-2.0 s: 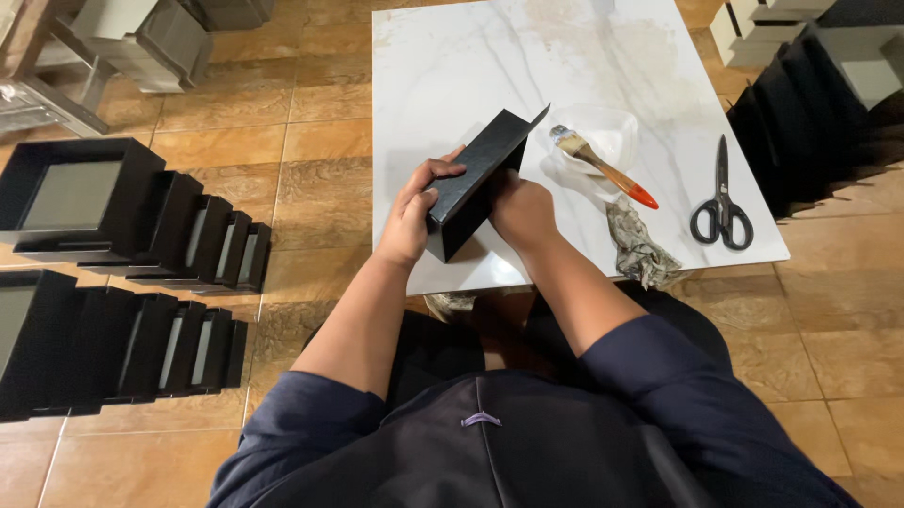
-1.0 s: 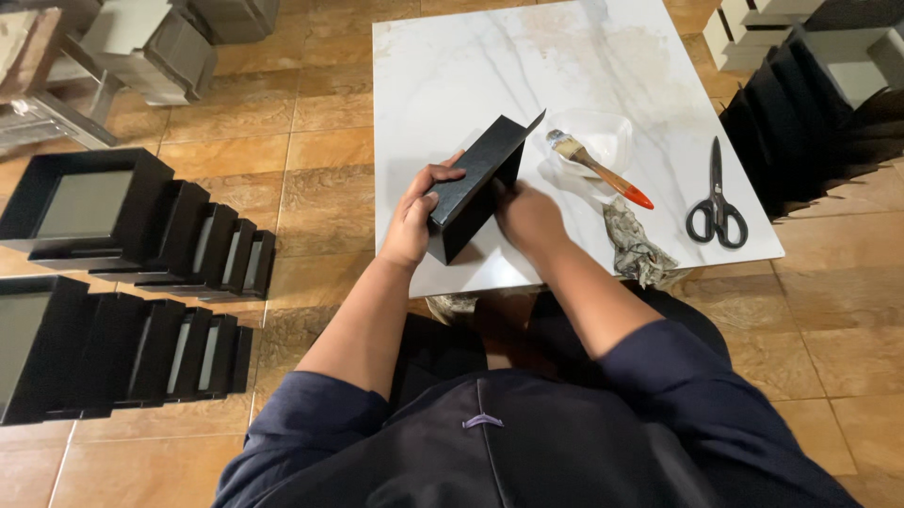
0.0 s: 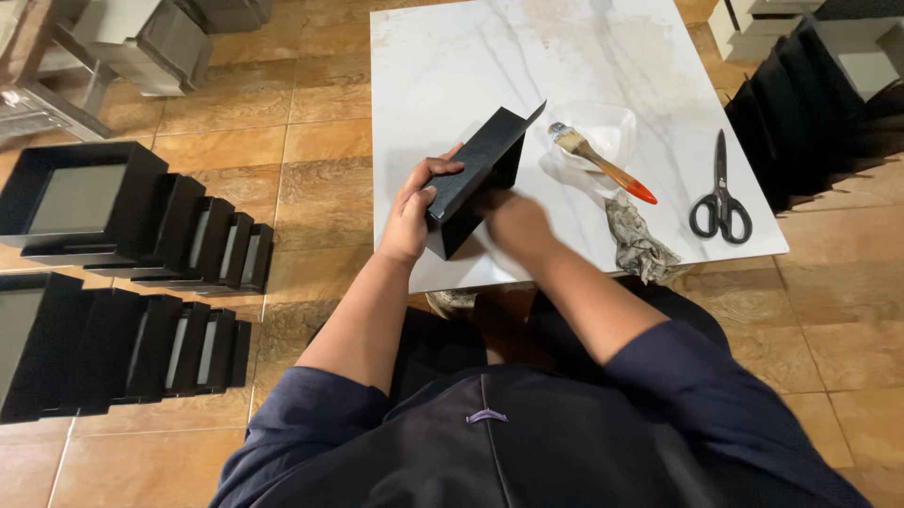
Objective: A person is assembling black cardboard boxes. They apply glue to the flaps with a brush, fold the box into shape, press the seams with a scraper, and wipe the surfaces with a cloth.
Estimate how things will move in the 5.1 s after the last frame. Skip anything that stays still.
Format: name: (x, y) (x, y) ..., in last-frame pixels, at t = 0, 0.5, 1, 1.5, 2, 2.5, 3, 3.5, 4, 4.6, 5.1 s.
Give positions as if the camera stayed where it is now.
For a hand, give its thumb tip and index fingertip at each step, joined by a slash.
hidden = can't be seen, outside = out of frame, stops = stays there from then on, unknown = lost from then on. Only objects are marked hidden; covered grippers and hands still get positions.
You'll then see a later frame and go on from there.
black cardboard box: (476, 181) (477, 181) (478, 175) (468, 173) (454, 180) (450, 185) (451, 186) (451, 183) (452, 180) (460, 176) (472, 176)
left hand: (434, 193)/(460, 171) (435, 192)/(459, 172) (437, 184)/(459, 165) (422, 201)/(449, 174) (402, 229)/(425, 198) (395, 235)/(418, 206) (395, 235)/(418, 205) (398, 234)/(421, 203) (399, 230)/(422, 199) (406, 220)/(434, 189) (425, 202)/(448, 176)
right hand: (477, 214)/(488, 210) (464, 237)/(468, 236) (457, 240)/(459, 231) (490, 186)/(494, 188) (443, 232)/(449, 242) (441, 231)/(457, 243) (451, 247)/(462, 252) (434, 248)/(445, 256) (455, 233)/(465, 229) (456, 235)/(463, 236) (456, 232)/(460, 224)

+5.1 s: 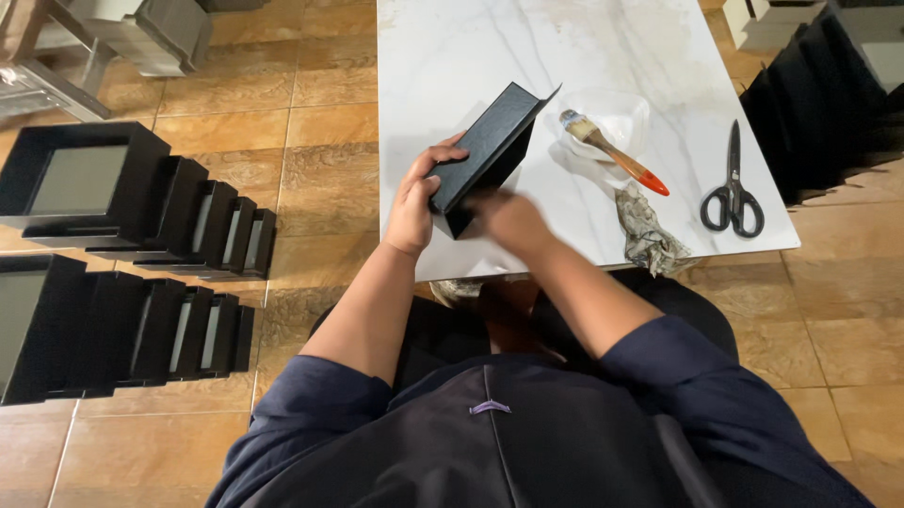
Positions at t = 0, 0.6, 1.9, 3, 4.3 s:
left hand: (436, 184)/(460, 158) (446, 170)/(467, 148) (446, 165)/(471, 142) stops
right hand: (465, 216)/(469, 208) (460, 230)/(458, 218) (500, 167)/(507, 162) (501, 161)/(506, 155) (495, 194)/(503, 196)

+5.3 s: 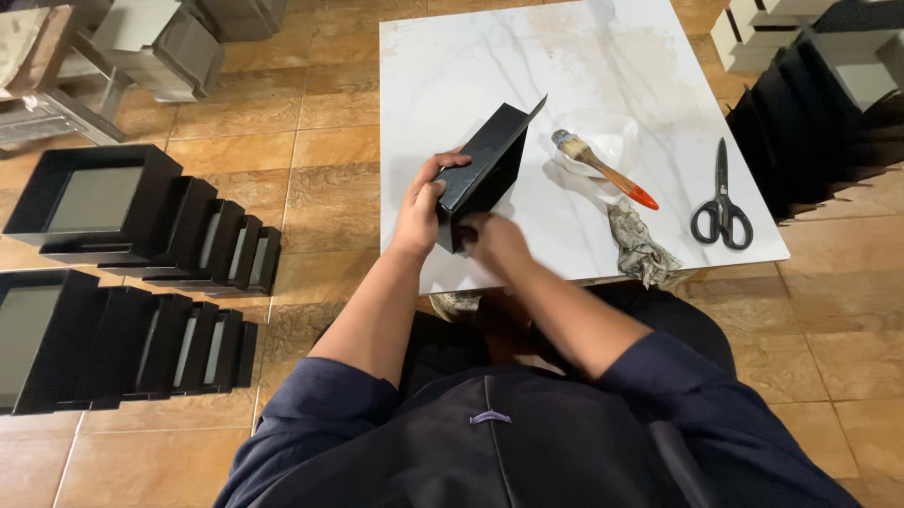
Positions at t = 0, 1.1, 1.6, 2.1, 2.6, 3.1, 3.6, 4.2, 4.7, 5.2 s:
black cardboard box: (482, 174) (483, 174) (483, 174) (483, 177) (483, 175) (480, 175) (435, 161) (449, 207) (463, 181) (467, 185)
brush with orange-tipped handle: (606, 171) (606, 171) (606, 171) (606, 171) (606, 171) (606, 171) (606, 171) (606, 171) (606, 171) (651, 97)
small gray scraper: hidden hidden hidden (492, 208) (468, 227) (481, 220) (537, 207) (544, 203) stops
left hand: (442, 186)/(463, 163) (441, 185)/(464, 163) (440, 187)/(463, 165) (441, 186)/(464, 167) (441, 187)/(464, 166) (439, 187)/(462, 165) (375, 183)/(384, 160) (371, 249)/(380, 219) (445, 226)/(414, 194) (440, 230)/(417, 195)
right hand: (459, 240)/(460, 224) (460, 233)/(457, 221) (469, 247)/(464, 228) (496, 211)/(505, 205) (462, 241)/(463, 242) (486, 222)/(493, 227) (539, 214)/(537, 207) (477, 136)/(461, 128) (580, 181)/(588, 150) (676, 124)/(692, 110)

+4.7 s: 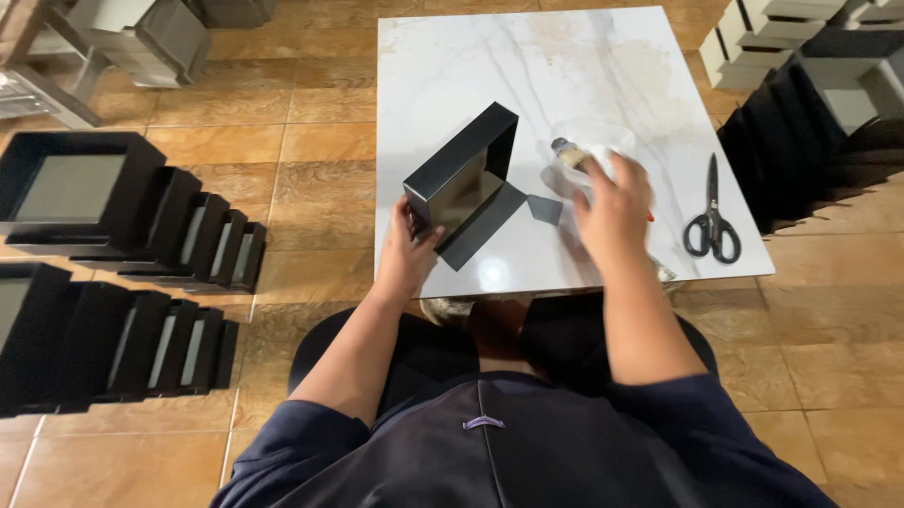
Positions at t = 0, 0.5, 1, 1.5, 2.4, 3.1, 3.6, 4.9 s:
brush with orange-tipped handle: (583, 164) (657, 120) (618, 161) (631, 113) (654, 133) (482, 221) (481, 218) (517, 194)
left hand: (442, 230)/(411, 196) (436, 233)/(414, 197) (441, 234)/(421, 199) (442, 235)/(423, 202) (442, 236)/(424, 200) (429, 176)/(453, 165) stops
right hand: (579, 190)/(588, 160) (674, 138)/(689, 125) (666, 161)/(658, 163) (644, 95)/(650, 94) (697, 104)/(683, 117) (469, 215)/(468, 212) (484, 207)/(479, 209) (518, 184)/(521, 189)

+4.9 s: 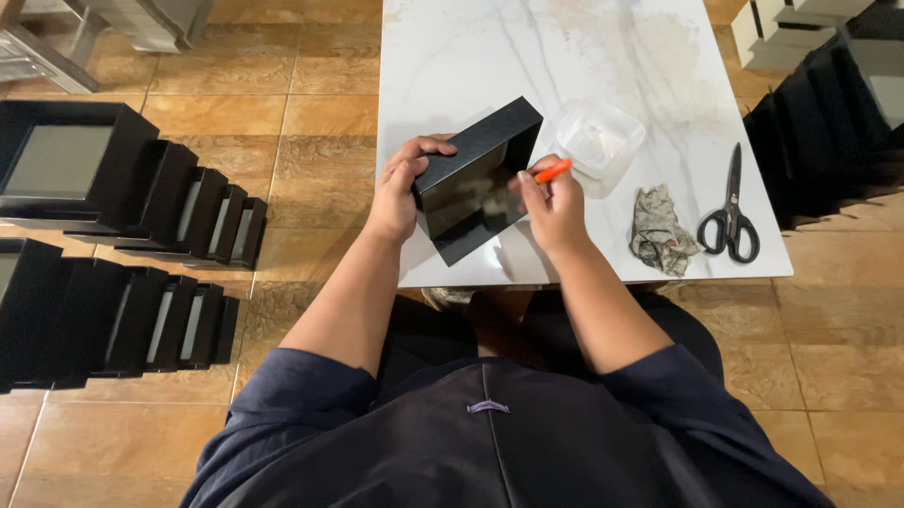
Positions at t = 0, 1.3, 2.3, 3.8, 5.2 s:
brush with orange-tipped handle: (523, 185) (484, 204) (473, 194) (488, 195) (588, 184)
right hand: (524, 175)/(527, 180) (482, 222)/(476, 201) (466, 198)/(471, 207) (479, 198)/(473, 193) (579, 171)/(574, 176)

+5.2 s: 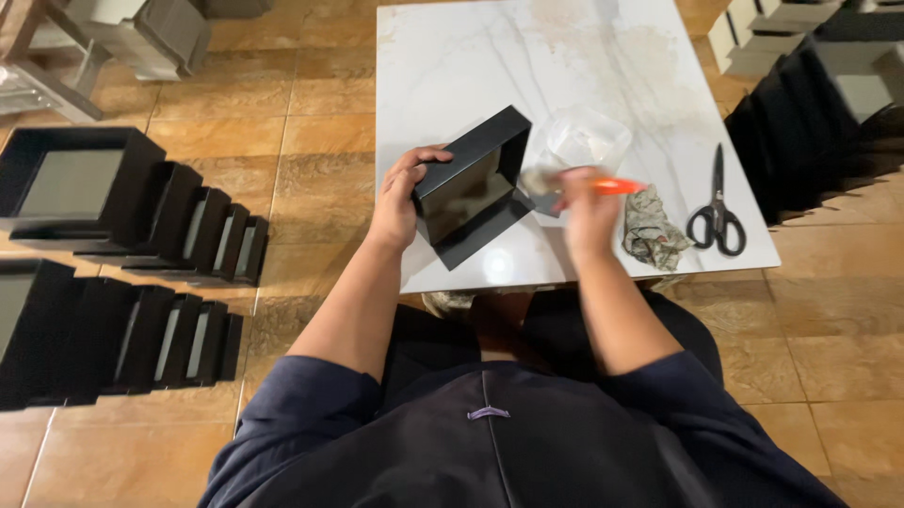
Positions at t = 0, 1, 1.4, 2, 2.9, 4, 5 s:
black cardboard box: (473, 186) (462, 206) (445, 205) (431, 205) stops
brush with orange-tipped handle: (579, 185) (587, 165) stops
crumpled stained cloth: (653, 230) (653, 230) (653, 230) (629, 260) (479, 252) (476, 205) (473, 160)
left hand: (421, 172)/(447, 157) (454, 223)/(446, 200) (492, 202)/(466, 204) (459, 224)/(443, 239) (473, 227)/(452, 235) stops
right hand: (569, 173)/(565, 178) (558, 188)/(534, 199) (512, 238)/(507, 239) (644, 271)/(641, 272) (485, 248)/(481, 254) (486, 207)/(478, 207) (475, 158)/(473, 158)

